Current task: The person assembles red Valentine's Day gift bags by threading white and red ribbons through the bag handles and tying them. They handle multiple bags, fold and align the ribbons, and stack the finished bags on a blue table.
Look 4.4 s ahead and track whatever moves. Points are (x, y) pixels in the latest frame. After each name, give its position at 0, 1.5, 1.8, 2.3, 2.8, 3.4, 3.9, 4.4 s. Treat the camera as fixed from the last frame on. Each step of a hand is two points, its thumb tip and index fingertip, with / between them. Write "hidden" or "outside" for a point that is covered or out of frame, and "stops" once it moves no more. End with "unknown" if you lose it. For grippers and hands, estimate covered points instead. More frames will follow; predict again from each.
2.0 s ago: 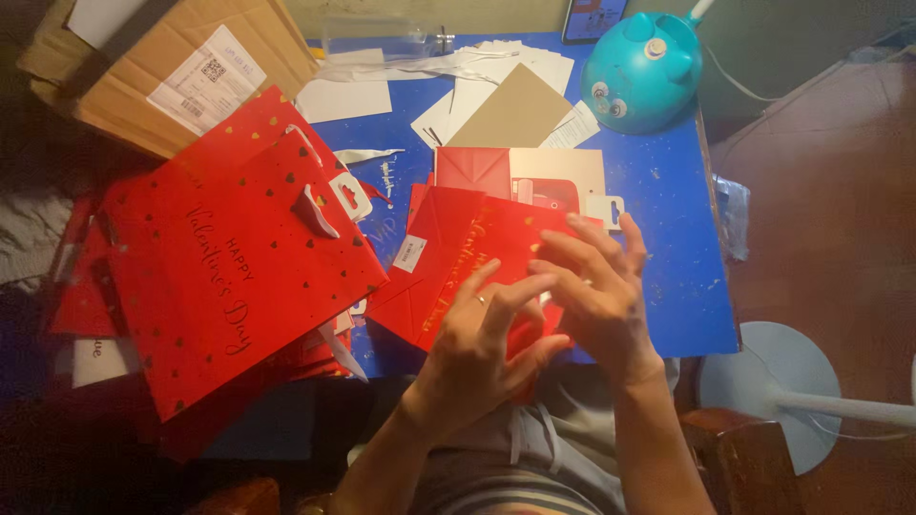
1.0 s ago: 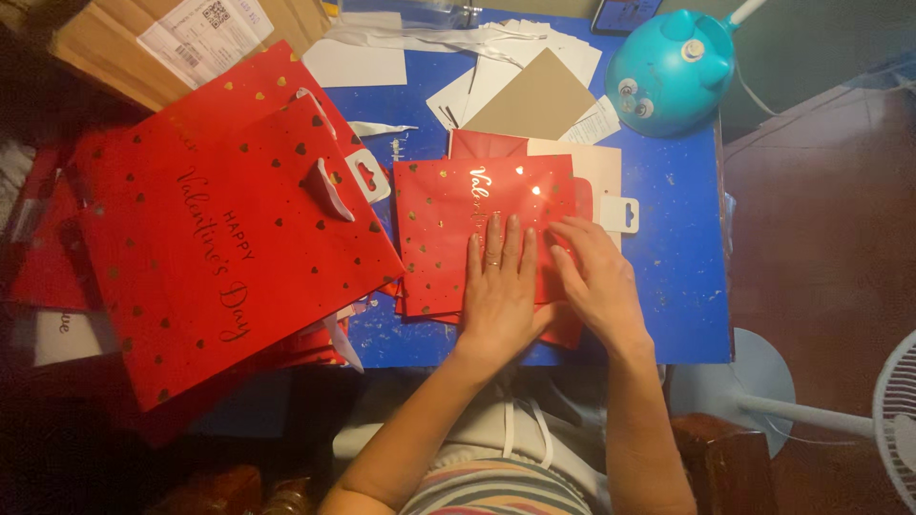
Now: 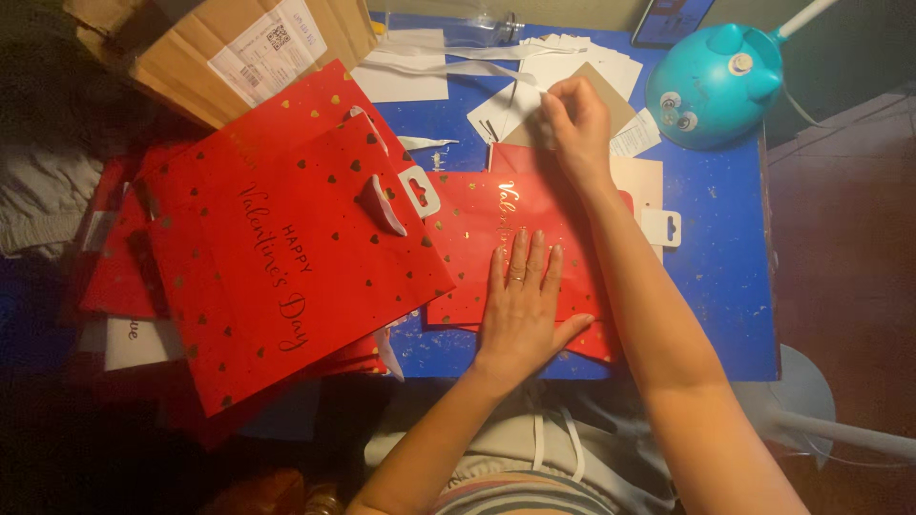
small red Valentine's gift bag: (512, 249) (532, 263) (537, 259) (530, 258) stops
white ribbon: (472, 69) (801, 278) (749, 321) (741, 328) (739, 331) (736, 337) (736, 342) (727, 344)
left hand: (590, 319)/(555, 241) (588, 305)/(574, 296) (600, 294)/(578, 291) (595, 301)/(579, 286) (570, 291)/(557, 294) (570, 300)/(560, 293) (574, 307)/(564, 299) (575, 309)/(570, 301)
right hand: (533, 76)/(539, 79) (774, 305)/(763, 304) (626, 283)/(627, 282) (602, 287)/(600, 275) (594, 302)/(597, 297) (587, 308)/(592, 300) stops

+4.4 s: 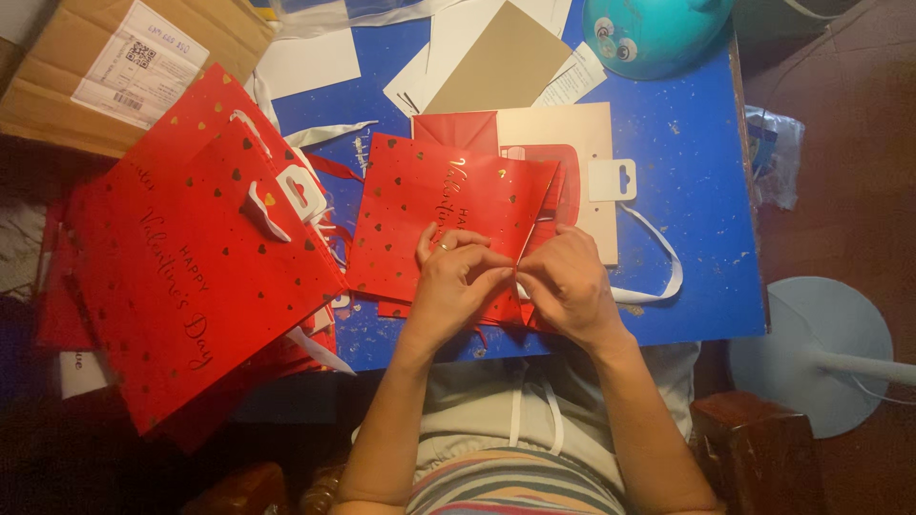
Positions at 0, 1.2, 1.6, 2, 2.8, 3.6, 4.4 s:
small red Valentine's gift bag: (447, 227) (447, 207) (447, 204) (447, 204) (447, 198) stops
white ribbon: (667, 292) (541, 255) (495, 231) (488, 230) (480, 226) stops
left hand: (508, 273)/(505, 266) (507, 255)/(495, 246) (501, 246)/(492, 236) (506, 248)/(498, 239) (500, 228)/(485, 220) (502, 229)/(485, 229) (502, 233)/(490, 219)
right hand: (520, 277)/(524, 268) (519, 260)/(523, 248) (518, 258)/(522, 247) (518, 255)/(521, 243) (518, 250)/(522, 240) (516, 248)/(521, 235) (517, 243)/(521, 233)

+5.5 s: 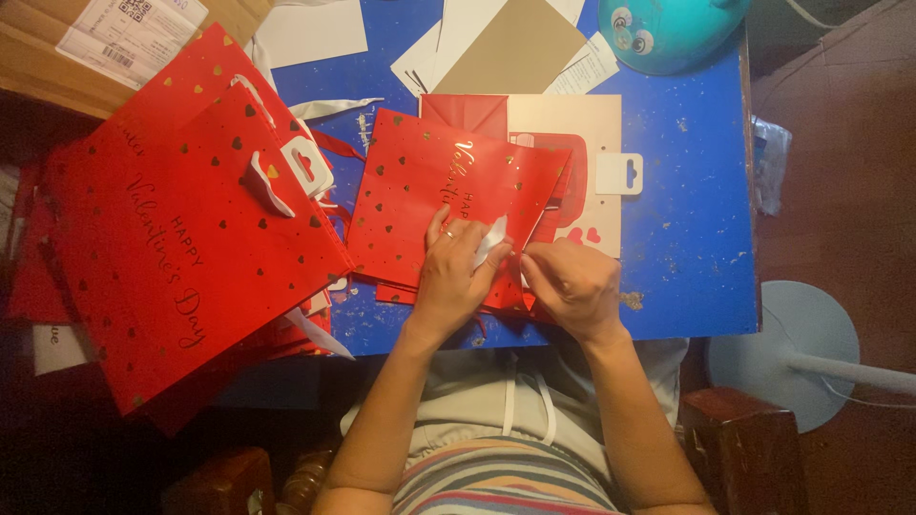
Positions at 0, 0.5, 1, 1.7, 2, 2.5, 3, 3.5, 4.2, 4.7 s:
small red Valentine's gift bag: (454, 207) (454, 210) (443, 204) (477, 202) (451, 228) (441, 231) (439, 232) (439, 232) (452, 238) (451, 234)
white ribbon: (488, 246) (491, 251) (440, 234) (455, 231) (486, 275) (489, 279) (487, 281) (495, 278) (500, 289) (499, 290)
left hand: (508, 247)/(494, 239) (513, 254)/(496, 243) (449, 226)/(450, 224) (401, 195)/(441, 193) (484, 206)/(506, 187) (497, 205)/(500, 195) (490, 206)/(493, 204) (505, 193)/(506, 190) (519, 197)/(519, 190) (511, 194)/(515, 183)
right hand: (525, 257)/(528, 253) (527, 260)/(529, 257) (529, 251)/(529, 244) (547, 236)/(558, 236) (548, 250)/(542, 233) (547, 246)/(538, 226) (545, 247)/(538, 229) (546, 251)/(540, 232) (545, 188)/(543, 177) (548, 197)/(546, 161)

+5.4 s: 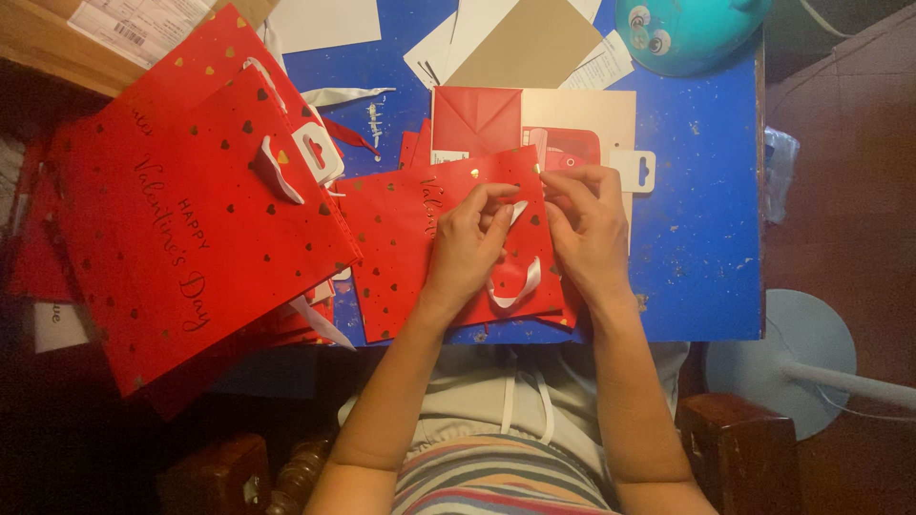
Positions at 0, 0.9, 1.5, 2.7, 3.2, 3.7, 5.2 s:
white ribbon: (498, 298) (493, 275) (513, 230) (539, 224) (511, 226) (505, 232) (533, 229)
left hand: (511, 207)/(517, 192) (514, 213)/(520, 190) (497, 212)/(506, 186) (542, 247)/(520, 182) (528, 222)/(520, 179) (547, 231)/(511, 174) (546, 224)/(524, 181)
right hand: (550, 204)/(545, 175) (554, 202)/(554, 191) (569, 191)/(568, 187) (560, 200)/(553, 174) (545, 205)/(544, 166) (542, 216)/(532, 186) (544, 207)/(545, 191)

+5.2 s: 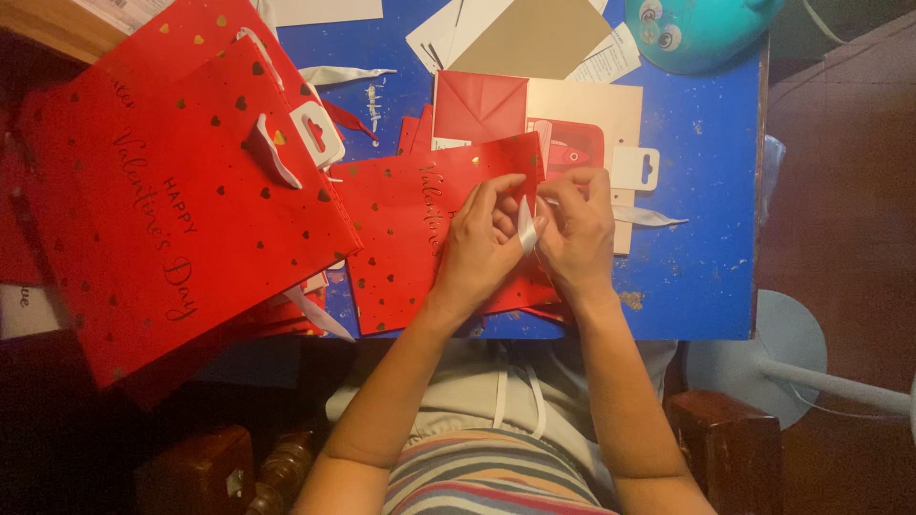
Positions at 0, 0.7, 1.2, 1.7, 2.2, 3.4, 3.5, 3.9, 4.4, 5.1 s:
small red Valentine's gift bag: (441, 235) (445, 234) (452, 226) (431, 229) (462, 228) (265, 154) stops
white ribbon: (528, 226) (542, 208) (588, 179) (506, 199) (542, 210) (378, 129) stops
cream and red gift bag: (550, 137) (550, 137) (550, 137) (550, 137) (550, 137) (539, 145) (541, 149) (503, 179) (506, 178) (510, 186)
white ribbon: hidden hidden hidden outside outside outside outside outside outside (809, 227)
left hand: (541, 222)/(521, 177) (526, 214)/(522, 178) (550, 222)/(531, 157) (507, 222)/(480, 155) (554, 229)/(538, 181) (540, 239)/(531, 184) (547, 246)/(525, 188) (534, 267)/(506, 205) (535, 265)/(508, 202) (613, 250)/(596, 181)
right hand: (540, 205)/(542, 189) (570, 181)/(570, 184) (669, 172)/(663, 160) (542, 237)/(531, 221) (559, 257)/(583, 192) (525, 138)/(516, 112) (513, 132)/(513, 94) outside outside (777, 243)/(781, 239)

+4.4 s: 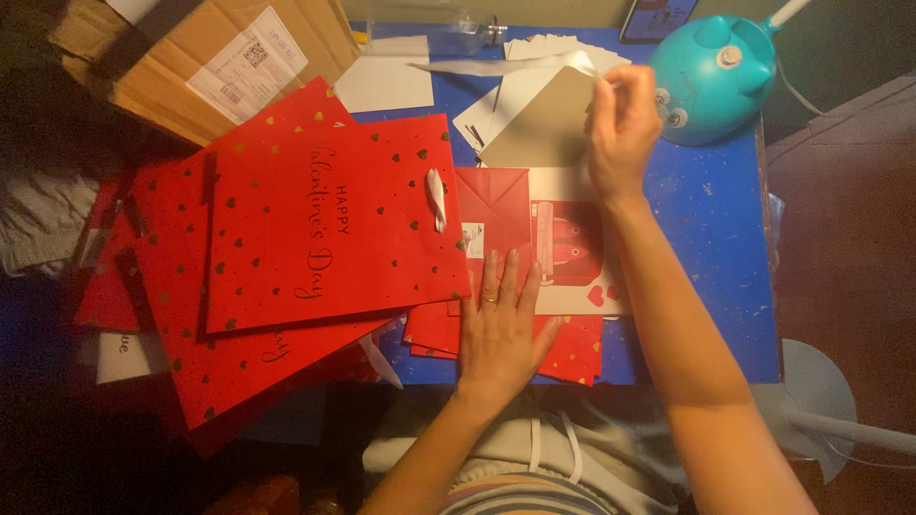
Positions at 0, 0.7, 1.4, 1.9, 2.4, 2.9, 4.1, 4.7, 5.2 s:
cream and red gift bag: (532, 240) (534, 247) (524, 247) (519, 250) stops
white ribbon: (530, 63) (811, 281) (699, 347) (688, 348) (680, 346) (673, 348) (668, 336) (662, 333) (633, 318)
left hand: (560, 319)/(532, 262) (632, 303)/(612, 242) (559, 274)/(552, 278) (556, 283)/(549, 275) (553, 284)/(548, 270) (543, 279)/(543, 268) (556, 284)/(530, 234) (558, 278)/(552, 278) (554, 285)/(554, 272)
right hand: (598, 58)/(600, 64) (786, 295)/(789, 292) (586, 286)/(591, 284) (572, 286)/(575, 281) (565, 284)/(567, 277) (563, 286)/(565, 280) (576, 286)/(575, 280) (577, 284)/(578, 278) (571, 284)/(570, 280)

